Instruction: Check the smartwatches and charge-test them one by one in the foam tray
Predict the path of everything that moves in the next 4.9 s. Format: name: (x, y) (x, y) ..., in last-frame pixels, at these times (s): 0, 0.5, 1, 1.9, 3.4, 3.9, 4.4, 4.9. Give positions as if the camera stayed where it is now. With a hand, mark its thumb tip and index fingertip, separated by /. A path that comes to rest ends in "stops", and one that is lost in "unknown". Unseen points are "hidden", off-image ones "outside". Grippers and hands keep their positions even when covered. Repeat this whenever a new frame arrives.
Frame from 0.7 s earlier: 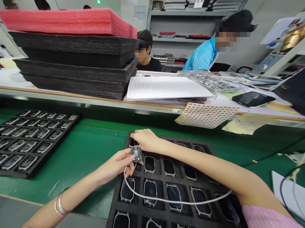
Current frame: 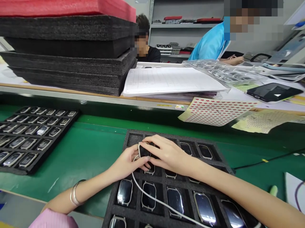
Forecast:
black charging puck with white cable: (142, 152) (143, 149) (145, 150) (144, 152) (150, 154) (148, 160) (147, 164) (149, 164)
silver smartwatch: (144, 150) (144, 149) (145, 150) (145, 151) (137, 139) stops
silver smartwatch: (149, 142) (149, 142) (149, 142) (149, 142) (156, 133) (150, 158) (148, 163) (150, 162)
left hand: (151, 157)/(151, 150) (152, 150)/(151, 150) (152, 150)/(151, 149) (150, 154)/(150, 150) (160, 167)/(154, 157) (158, 160)/(154, 158) (156, 164)/(154, 160) (160, 168)/(156, 163)
right hand: (148, 157)/(140, 147) (148, 154)/(141, 143) (150, 155)/(143, 143) (147, 157)/(143, 147) (156, 141)/(156, 134) (153, 165)/(150, 154) (151, 173)/(146, 155) (153, 169)/(148, 156)

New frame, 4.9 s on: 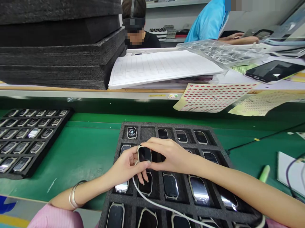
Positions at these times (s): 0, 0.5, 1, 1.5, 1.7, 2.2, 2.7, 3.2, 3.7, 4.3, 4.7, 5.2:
black charging puck with white cable: (142, 157) (142, 159) (143, 159) (143, 160) (143, 160) (144, 160) (142, 158) (148, 161) (163, 159) (154, 153) (154, 154) (153, 158)
silver smartwatch: (145, 155) (145, 157) (145, 157) (146, 158) (146, 158) (146, 158) (148, 154) (150, 137) stops
silver smartwatch: (163, 134) (163, 134) (163, 134) (163, 134) (163, 134) (163, 134) (163, 134) (163, 134) (169, 136) (157, 150) (156, 151) (154, 155)
left hand: (153, 161)/(150, 155) (152, 160)/(148, 161) (151, 160)/(149, 161) (150, 162)/(151, 155) (150, 162)/(150, 156) (151, 161)/(151, 156) (154, 169)/(151, 155) (155, 175)/(156, 161) (172, 168)/(169, 165) (165, 158)/(163, 153) (166, 158)/(161, 152) (164, 161)/(161, 155)
right hand: (147, 162)/(142, 149) (147, 163)/(142, 150) (147, 163)/(142, 150) (144, 168)/(142, 148) (144, 167)/(142, 151) (145, 166)/(143, 152) (148, 161)/(143, 147) (155, 143)/(150, 128) (171, 145)/(170, 132) (162, 157)/(154, 144) (158, 160)/(154, 146) (158, 162)/(153, 149)

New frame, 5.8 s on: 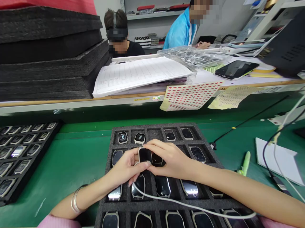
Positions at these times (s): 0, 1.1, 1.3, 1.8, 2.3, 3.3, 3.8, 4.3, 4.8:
black charging puck with white cable: (143, 158) (144, 157) (144, 157) (146, 167) (145, 166) (144, 165) (145, 166) (146, 167) (148, 167)
silver smartwatch: (145, 156) (149, 144) (153, 135) stops
silver smartwatch: (170, 135) hidden hidden (172, 140) (174, 131) (147, 163) (147, 164) (148, 165) (151, 164)
right hand: (149, 163)/(142, 149) (148, 156)/(144, 143) (152, 140)/(151, 130) (171, 145)/(168, 139) (170, 140)/(173, 133) (147, 174)/(143, 157) (148, 175)/(143, 157) (149, 175)/(144, 157) (154, 172)/(149, 156)

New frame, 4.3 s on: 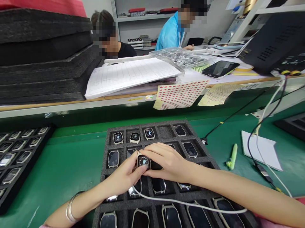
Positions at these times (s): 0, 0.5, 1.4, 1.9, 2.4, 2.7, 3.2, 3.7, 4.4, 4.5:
black charging puck with white cable: (142, 164) (143, 164) (165, 162) (162, 162) (160, 167) (162, 170) stops
silver smartwatch: (143, 162) (146, 161) (165, 133) stops
silver smartwatch: (179, 130) (179, 130) (183, 132) (170, 160) (164, 165) (165, 169) (166, 168) (168, 166) (164, 166) (165, 166)
left hand: (147, 165)/(148, 152) (151, 171)/(152, 158) (176, 172)/(170, 165) (176, 184)/(169, 160) (174, 169)/(166, 168) (173, 170)/(165, 170) (173, 171)/(166, 171) (175, 173)/(169, 169) (173, 169)/(167, 169) (174, 170)/(168, 170)
right hand: (144, 171)/(139, 155) (149, 168)/(144, 153) (184, 137)/(180, 130) (172, 167)/(169, 155) (165, 171)/(161, 161) (168, 174)/(164, 162) (168, 177)/(165, 162) (168, 176)/(166, 161) (164, 174)/(163, 161) (165, 176)/(164, 161)

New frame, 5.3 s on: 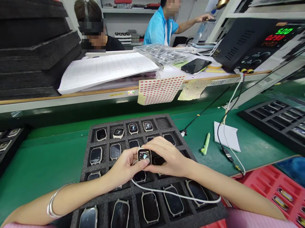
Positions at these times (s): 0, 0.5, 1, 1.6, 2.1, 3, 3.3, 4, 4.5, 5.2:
black charging puck with white cable: (143, 158) (145, 153) (146, 155) (142, 155) (143, 160) (141, 163) (139, 163) (137, 160) (136, 165) (137, 166)
silver smartwatch: (144, 156) (165, 125) (164, 123) stops
silver smartwatch: (169, 139) (169, 139) (170, 139) (145, 152) (145, 158) (172, 136) stops
silver smartwatch: (153, 144) (153, 144) (153, 144) (153, 144) (153, 144) (153, 144) (153, 144) (146, 157) (137, 163) (139, 164)
left hand: (152, 159)/(149, 160) (153, 164)/(152, 149) (155, 163)/(153, 155) (154, 163)/(150, 156) (154, 160)/(152, 158) (148, 178)/(147, 165) (147, 175)/(145, 166) (147, 181)/(145, 163) (145, 163)/(143, 164) (144, 164)/(143, 163)
right hand: (145, 167)/(143, 150) (166, 127)/(163, 120) (174, 147)/(170, 137) (146, 160)/(143, 150) (146, 165)/(140, 151) (170, 143)/(166, 130) (170, 143)/(166, 134) (150, 163)/(144, 149) (141, 168)/(135, 158) (141, 170)/(136, 157)

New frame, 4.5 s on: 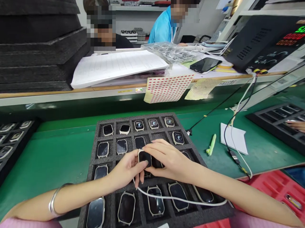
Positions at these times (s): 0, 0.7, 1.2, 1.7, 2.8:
black charging puck with white cable: (143, 161) (144, 162) (144, 163) (142, 158) (127, 156)
silver smartwatch: (145, 159) (146, 160) (146, 161) (151, 158) (156, 135)
silver smartwatch: (140, 142) (140, 142) (140, 142) (140, 142) (132, 155)
left hand: (153, 159)/(150, 161) (151, 160)/(149, 159) (150, 162)/(150, 159) (153, 167)/(151, 156) (138, 172)/(138, 155)
right hand: (148, 164)/(143, 154) (148, 166)/(143, 153) (147, 167)/(144, 154) (152, 161)/(148, 148) (137, 160)/(131, 149)

